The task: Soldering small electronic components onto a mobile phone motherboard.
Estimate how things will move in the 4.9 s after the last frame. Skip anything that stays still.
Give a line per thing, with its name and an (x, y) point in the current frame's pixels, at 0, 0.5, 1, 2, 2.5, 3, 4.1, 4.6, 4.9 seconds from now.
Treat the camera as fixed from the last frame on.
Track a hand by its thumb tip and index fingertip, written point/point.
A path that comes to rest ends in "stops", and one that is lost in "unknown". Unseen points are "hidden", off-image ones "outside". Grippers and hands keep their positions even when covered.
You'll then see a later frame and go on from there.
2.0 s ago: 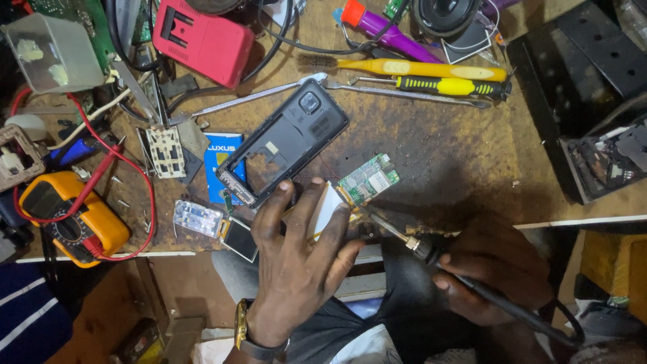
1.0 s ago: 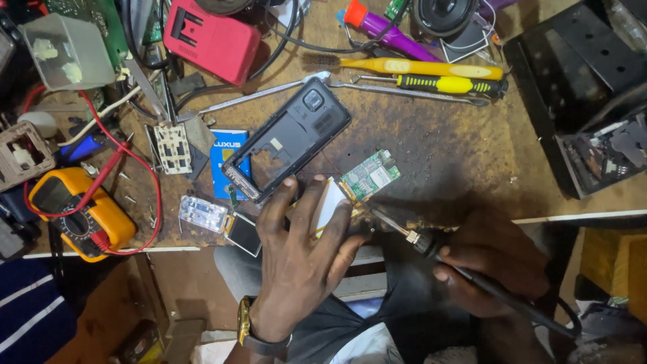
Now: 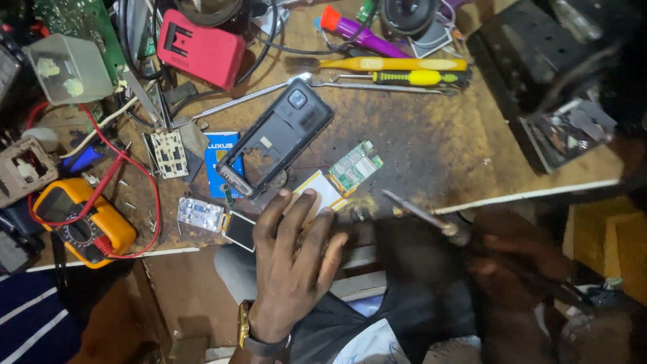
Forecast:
black-handled soldering iron: (483, 249) (622, 246) (543, 263) (482, 181) (460, 214) (454, 218) (452, 214) (451, 214) (458, 212)
left hand: (344, 236)/(328, 216) (342, 298)/(338, 284) (355, 314)/(318, 332) (332, 231)/(317, 203) (341, 216)/(326, 183) stops
right hand: (483, 270)/(491, 241) (617, 256)/(615, 232) (557, 281)/(540, 245) (459, 187)/(466, 167) (429, 222)/(439, 208) (423, 224)/(433, 212) (423, 223)/(433, 208) (424, 225)/(433, 210) (429, 221)/(437, 206)

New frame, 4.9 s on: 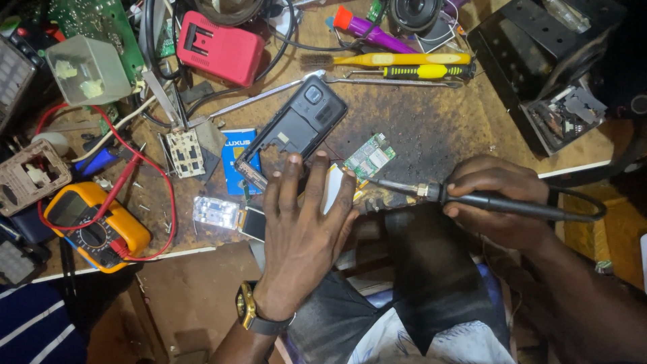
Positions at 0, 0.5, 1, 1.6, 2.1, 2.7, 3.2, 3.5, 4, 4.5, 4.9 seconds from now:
black-handled soldering iron: (470, 198) (468, 201) (466, 201) (473, 200) (474, 214) (449, 236) (450, 231) (451, 231) (449, 236) (430, 248) (420, 247)
left hand: (356, 208)/(348, 176) (356, 208)/(348, 176) (357, 207)/(349, 176) (342, 204)/(328, 183) (356, 204)/(332, 180) (354, 201)/(330, 177) (355, 206)/(324, 175) (358, 201)/(330, 180) (358, 202)/(329, 179) (350, 204)/(328, 175) (349, 206)/(329, 169)
right hand: (442, 209)/(450, 194) (441, 212)/(449, 194) (440, 212)/(447, 196) (461, 212)/(481, 191) (465, 226)/(489, 209) (441, 249)/(448, 229) (442, 244)/(462, 225) (442, 247)/(464, 226) (440, 249)/(466, 231) (420, 258)/(437, 241) (407, 254)/(426, 242)

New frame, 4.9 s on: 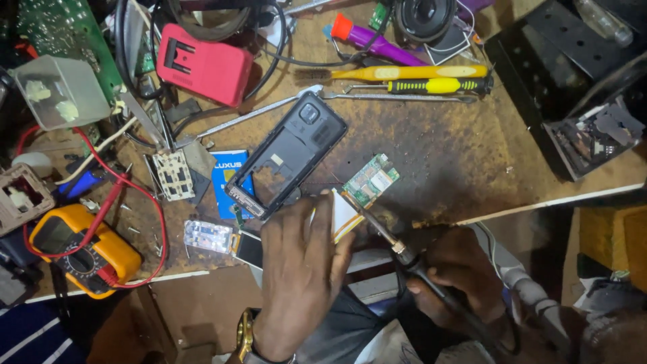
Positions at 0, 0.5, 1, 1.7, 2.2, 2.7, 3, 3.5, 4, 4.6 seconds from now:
right hand: (413, 287)/(434, 275) (408, 279)/(431, 269) (408, 276)/(427, 268) (407, 278)/(426, 267) (405, 274)/(425, 267) (408, 275)/(427, 271) (408, 276)/(426, 272) (405, 275)/(421, 272) (406, 273)/(425, 273) (410, 278)/(426, 270)

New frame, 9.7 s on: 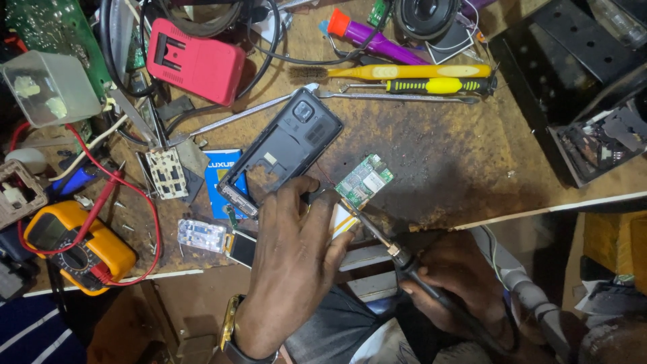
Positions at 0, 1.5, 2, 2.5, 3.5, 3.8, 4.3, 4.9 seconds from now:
left hand: (348, 228)/(335, 198) (347, 227)/(338, 199) (348, 228)/(338, 193) (346, 229)/(337, 193) (342, 223)/(337, 195) (327, 217)/(335, 193) (327, 202)/(328, 203) (329, 202)/(333, 198)

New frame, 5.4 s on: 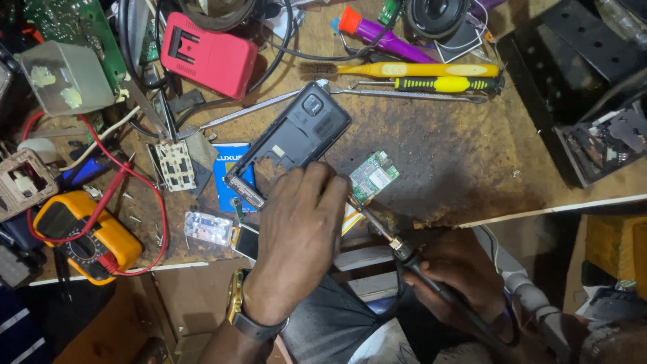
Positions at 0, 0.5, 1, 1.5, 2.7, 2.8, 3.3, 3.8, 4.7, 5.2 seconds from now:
black-handled soldering iron: (425, 276) (425, 276) (427, 278) (425, 276) (426, 276) (425, 276) (426, 275) (437, 280) (445, 279) (420, 290)
left hand: (340, 192)/(337, 194) (338, 195)/(338, 195) (337, 197)/(342, 194) (337, 192)/(339, 196) (338, 198)/(339, 196) (337, 196)/(339, 197) (340, 196)/(342, 193) (335, 197)/(338, 194) (324, 260)/(319, 239) (194, 215)/(196, 205)
right hand: (406, 275)/(424, 270) (407, 275)/(425, 269) (409, 276)/(425, 271) (408, 273)/(421, 271) (408, 274)/(422, 270) (407, 273)/(421, 269) (408, 275)/(421, 268) (417, 281)/(434, 273) (435, 285)/(454, 257) (408, 295)/(426, 267)

